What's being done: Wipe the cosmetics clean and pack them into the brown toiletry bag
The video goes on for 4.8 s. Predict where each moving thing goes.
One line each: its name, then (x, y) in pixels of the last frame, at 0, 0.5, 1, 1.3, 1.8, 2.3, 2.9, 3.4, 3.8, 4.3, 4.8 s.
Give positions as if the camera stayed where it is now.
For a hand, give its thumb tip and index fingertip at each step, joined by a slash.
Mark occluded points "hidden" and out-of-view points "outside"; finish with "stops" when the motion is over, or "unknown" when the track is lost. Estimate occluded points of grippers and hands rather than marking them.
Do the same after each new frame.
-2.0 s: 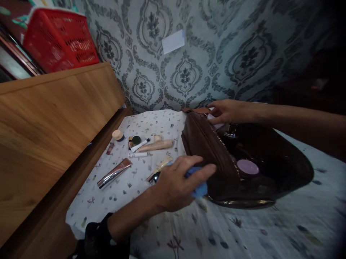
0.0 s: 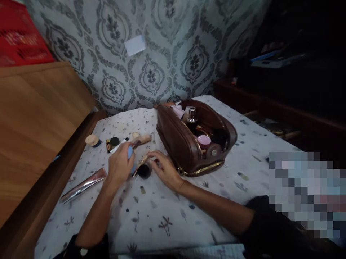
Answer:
blue cleaning cloth: (131, 158) (130, 160) (147, 165) (136, 168) (142, 159) (143, 161) (139, 162) (145, 172) (136, 162) (142, 172) (134, 163)
small pink lip tint bottle: (136, 145) (138, 144) (148, 150) (147, 154) (150, 159) (153, 153) (149, 157) (151, 152) (150, 157) (150, 153) (150, 161)
left hand: (130, 150)/(132, 144) (131, 151)/(134, 146) (156, 165)/(153, 158) (133, 150)/(135, 150) (145, 156)/(144, 153) (143, 154)/(144, 157) (141, 154)/(145, 151) (150, 163)/(156, 162) (139, 153)/(141, 151) (148, 164)/(152, 161) (138, 154)/(140, 151)
right hand: (149, 162)/(145, 158) (144, 169)/(139, 160) (150, 153)/(148, 154) (146, 159)/(146, 153) (146, 161)/(147, 158) (149, 156)/(151, 153) (147, 158)/(147, 156) (150, 154)/(149, 156) (146, 160)/(146, 159) (148, 156)/(148, 155) (145, 161)/(145, 157)

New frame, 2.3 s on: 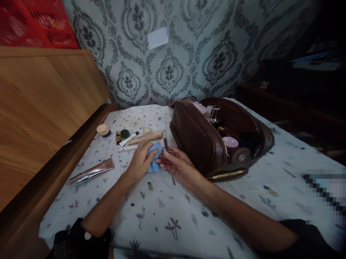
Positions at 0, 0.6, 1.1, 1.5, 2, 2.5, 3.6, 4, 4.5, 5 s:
blue cleaning cloth: (155, 156) (151, 156) (156, 167) (148, 155) (153, 167) (145, 157) (150, 169) (147, 159) (145, 160) (144, 159)
small pink lip tint bottle: (165, 150) (161, 154) (164, 149) (161, 154) (161, 149) (159, 158) (162, 152) (159, 159) (161, 159) (162, 157)
left hand: (156, 149)/(156, 152) (154, 148)/(158, 146) (163, 159)/(169, 159) (152, 147)/(154, 145) (161, 160)/(165, 158) (150, 148)/(153, 145) (159, 163)/(163, 160) (154, 152)/(155, 149) (153, 153)/(155, 149) (153, 149)/(152, 148)
right hand: (163, 151)/(164, 149) (160, 153)/(159, 152) (165, 150)/(162, 152) (160, 155)/(158, 155) (163, 151)/(161, 151) (158, 156)/(157, 153) (161, 152)/(162, 154) (159, 156)/(157, 151) (160, 155)/(158, 154) (160, 158)/(158, 158)

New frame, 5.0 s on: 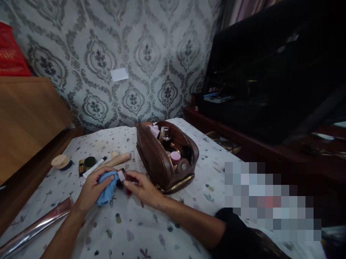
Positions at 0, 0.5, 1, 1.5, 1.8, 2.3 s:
blue cleaning cloth: (108, 187) (111, 195) (108, 188) (114, 190) (114, 190) (115, 193)
small pink lip tint bottle: (124, 181) (123, 177) (125, 180) (166, 129) (163, 133) hidden
left hand: (116, 174)/(117, 172) (121, 181)/(123, 179) (116, 174)/(115, 171) (121, 176)/(121, 175) (123, 178)/(122, 177) (124, 181)/(126, 180)
right hand: (121, 182)/(122, 183) (124, 186)/(123, 185) (127, 186)/(125, 183) (168, 132)/(165, 125) (173, 143)/(166, 137) (170, 143)/(166, 140)

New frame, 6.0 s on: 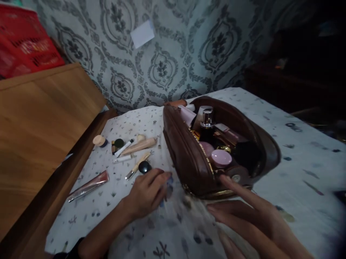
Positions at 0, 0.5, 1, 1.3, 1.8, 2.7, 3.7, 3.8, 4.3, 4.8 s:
blue cleaning cloth: (168, 189) (133, 171) (118, 147) (114, 149) (125, 185) (131, 195) (137, 191) (137, 191) (137, 193) (137, 194)
green jar with dark lid: (119, 145) (119, 145) (120, 146) (121, 146) (142, 182) (145, 182) (147, 184) (148, 184) (151, 178) (149, 180)
left hand: (162, 183)/(171, 172) (131, 161)/(137, 157) (125, 143)/(120, 140) (121, 144)/(120, 143) (128, 173)/(130, 173) (134, 180)/(135, 174) (138, 181)/(141, 173) (138, 181)/(141, 174) (140, 184)/(138, 176) (140, 185)/(138, 178)

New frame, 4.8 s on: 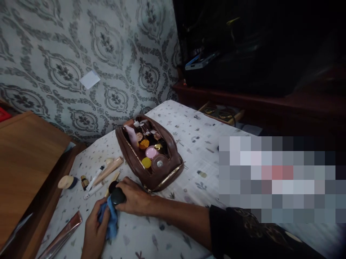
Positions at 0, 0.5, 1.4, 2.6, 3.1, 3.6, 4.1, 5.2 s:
blue cleaning cloth: (110, 218) (107, 216) hidden (99, 219) (103, 180) (116, 164) (114, 162) (114, 176)
green jar with dark lid: (118, 197) (119, 195) (108, 194) (104, 204) (113, 194) (114, 204) (115, 217) hidden
right hand: (115, 211)/(112, 190) (114, 205)/(114, 190) (106, 200)/(108, 187) (102, 194)/(109, 194) (106, 199)/(109, 189) unknown

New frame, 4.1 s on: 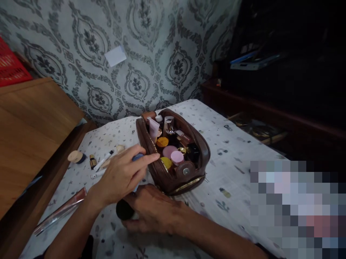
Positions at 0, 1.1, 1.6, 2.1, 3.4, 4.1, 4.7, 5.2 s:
blue cleaning cloth: (138, 158) (136, 173) (137, 172) (137, 171) (124, 187) (99, 173) (107, 188) (122, 182)
small white tube with black cap: (103, 161) (103, 161) (103, 161) (103, 161) (103, 161) (101, 160) (119, 175) (124, 183)
left hand: (144, 162)/(159, 155) (142, 164)/(157, 156) (142, 165)/(157, 157) (142, 164)/(156, 156) (125, 184)/(127, 175) (103, 164)/(100, 162) (113, 181)/(118, 175) (123, 185)/(124, 175)
right hand: (124, 226)/(121, 204) (161, 145)/(155, 145) unknown

